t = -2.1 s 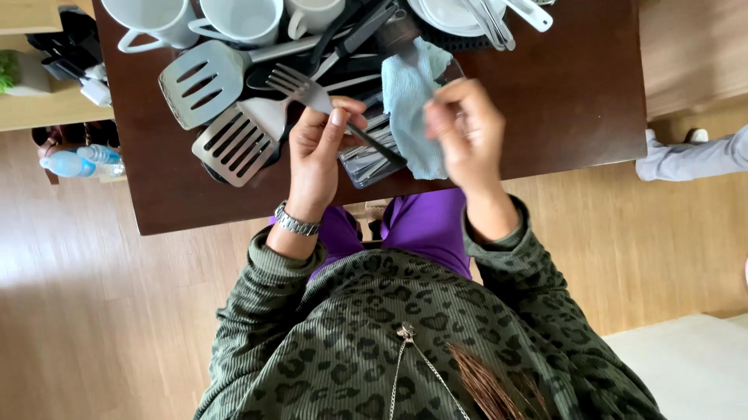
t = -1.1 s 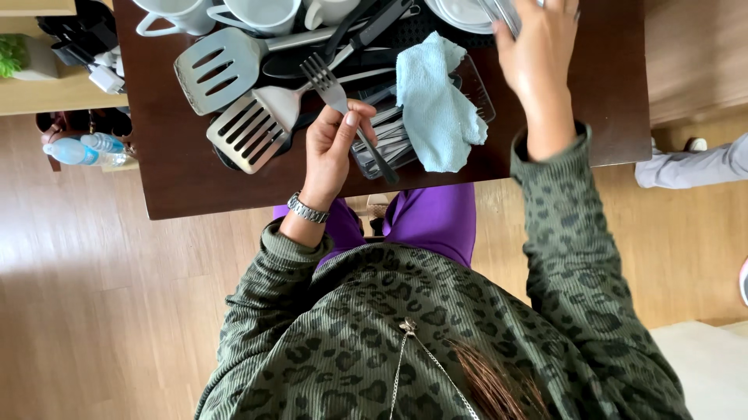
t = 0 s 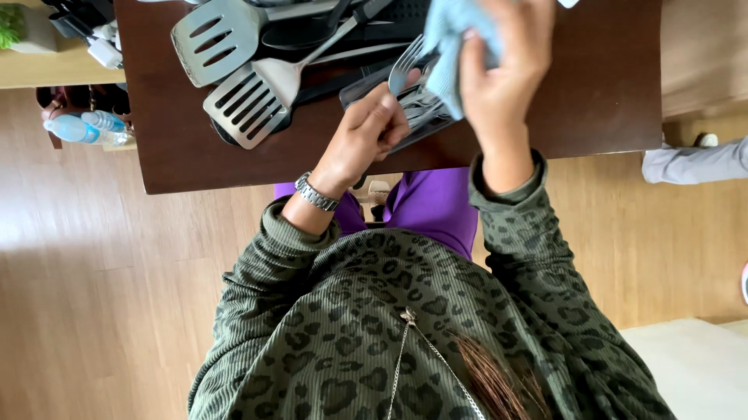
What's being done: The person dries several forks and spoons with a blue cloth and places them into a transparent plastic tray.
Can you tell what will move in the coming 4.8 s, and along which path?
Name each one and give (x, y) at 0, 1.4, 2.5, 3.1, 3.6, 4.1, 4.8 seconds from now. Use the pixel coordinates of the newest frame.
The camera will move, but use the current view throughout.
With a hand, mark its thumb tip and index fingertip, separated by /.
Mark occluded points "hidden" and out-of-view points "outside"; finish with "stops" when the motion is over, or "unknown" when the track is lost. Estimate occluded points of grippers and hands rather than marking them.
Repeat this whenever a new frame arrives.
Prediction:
light blue cloth: (453, 47) (413, 151) (448, 72) (437, 61) (437, 61) (437, 61) (622, 81)
metal fork: (393, 96) (394, 118) (300, 100) (487, 35) hidden hidden hidden
left hand: (389, 94)/(411, 87) (392, 130)/(383, 131) (221, 98)/(224, 100) (328, 110)/(329, 99) (349, 109)/(340, 85) (346, 86)/(333, 73) (310, 103)/(316, 100)
right hand: (480, 28)/outside (409, 145)/(417, 112) (448, 80)/(469, 27) (524, 72)/(503, 63) unknown

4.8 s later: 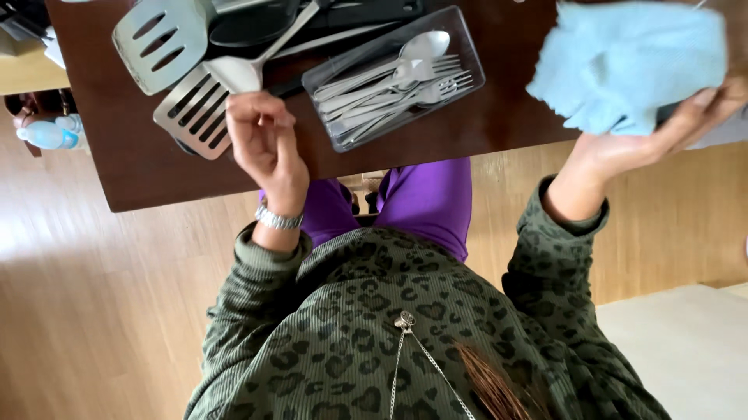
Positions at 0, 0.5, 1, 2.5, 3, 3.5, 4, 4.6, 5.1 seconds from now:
light blue cloth: (629, 64) (536, 75) (531, 71) (400, 94) (532, 102) (445, 92) (369, 134) (381, 163) (426, 93)
metal fork: hidden hidden hidden (393, 144) (389, 128) (410, 135) (345, 118) (285, 78) (366, 103)
left hand: (281, 105)/(285, 104) (384, 84)/(389, 69) (398, 72)/(393, 69) (386, 141)/(410, 148) (390, 132)/(398, 136) (410, 152)/(416, 149) (342, 123)/(336, 127) (297, 86)/(326, 90) (372, 132)/(379, 96)
right hand: (706, 89)/(708, 63) (473, 81)/(488, 49) (472, 81)/(494, 40) (419, 91)/(421, 71) (595, 128)/(576, 55) (462, 84)/(511, 40) (361, 153)/(366, 113) (375, 161)/(383, 138) (433, 143)/(448, 101)

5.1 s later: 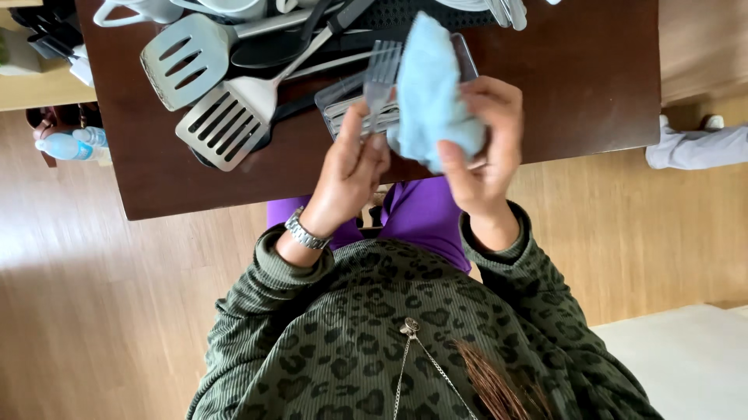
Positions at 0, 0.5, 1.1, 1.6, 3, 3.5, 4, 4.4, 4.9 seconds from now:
light blue cloth: (430, 96) (432, 71) (400, 89) (400, 89) (400, 89) (400, 89) (400, 89) (373, 81) (529, 78)
metal fork: (374, 107) (345, 109) (323, 110) (516, 12) hidden hidden hidden hidden hidden
left hand: (380, 134)/(386, 101) (353, 113)/(362, 109) (339, 117)/(360, 118) (312, 122)/(328, 115) (316, 117)/(334, 111) (318, 119)/(333, 118) (322, 122)/(334, 117) (342, 146)/(336, 129) (363, 107)/(371, 101)
right hand: (437, 142)/(451, 103) (468, 95)/(475, 50) (374, 151)/(369, 112) (525, 37)/(525, 17) unknown

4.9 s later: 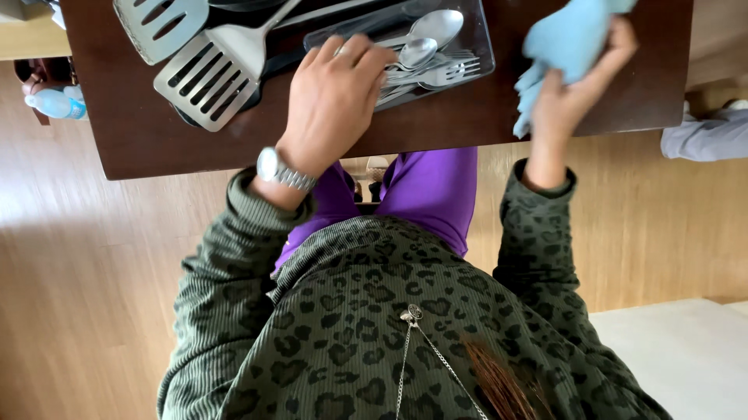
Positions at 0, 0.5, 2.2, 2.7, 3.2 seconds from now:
light blue cloth: (563, 49) (550, 44) (584, 55) outside outside
metal spoons: hidden (418, 42) outside outside hidden
left hand: (377, 73)/(386, 66) (378, 53)/(394, 41) outside outside outside
right hand: (566, 75)/(612, 22) (554, 56)/(587, 11) (612, 76)/(641, 27) outside outside

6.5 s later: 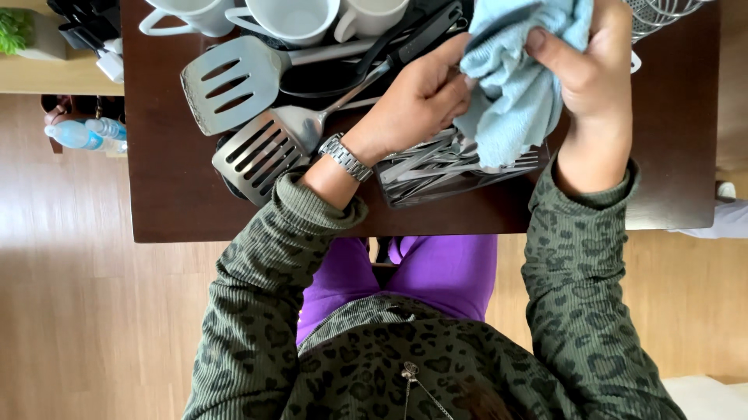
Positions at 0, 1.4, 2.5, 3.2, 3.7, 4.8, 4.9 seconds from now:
light blue cloth: (517, 76) (447, 83) (559, 70) (482, 86) (475, 115) (468, 106) (466, 107)
metal spoons: (470, 79) hidden (434, 85) (449, 106) (444, 105) (432, 102) (431, 101)
left hand: (479, 77)/(493, 68) (423, 137)/(455, 121) (433, 101)/(465, 88) (449, 125)/(463, 100) (447, 126)/(464, 102) (448, 124)/(464, 122) (444, 125)/(440, 135)
right hand: (524, 34)/(531, 26) (449, 121)/(441, 52) (620, 52)/(658, 13) (489, 42)/outside (492, 63)/(485, 76) (472, 79)/(474, 68) (471, 74)/(483, 72)

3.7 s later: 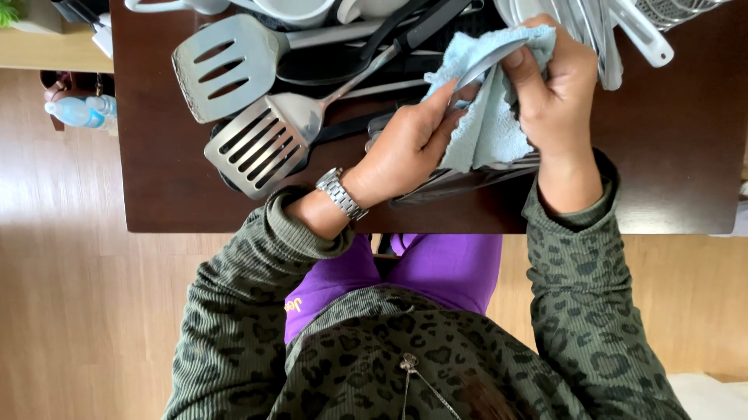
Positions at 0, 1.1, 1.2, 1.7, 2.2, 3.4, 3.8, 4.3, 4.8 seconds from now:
light blue cloth: (491, 103) (484, 93) (482, 94) (477, 97) (486, 93) (482, 111) (522, 89) (492, 104) (539, 83)
metal spoons: (458, 91) (445, 88) (444, 87) (444, 89) (443, 95) hidden (453, 88) (460, 98) (467, 97)
left hand: (460, 114)/(479, 89) (462, 112)/(479, 111) (457, 113)/(452, 124) (447, 111)/(471, 91) (459, 114)/(479, 86) (450, 145)/(443, 147) (447, 105)/(470, 101) (436, 131)/(476, 101) (460, 124)/(475, 114)
right hand: (513, 46)/(504, 60) (491, 64)/(493, 51) (489, 58)/(502, 56) (479, 75)/(486, 47) (492, 47)/(498, 44) (493, 66)/(494, 56) (507, 64)/(515, 37) (481, 84)/(504, 9) (614, 32)/(549, 17)

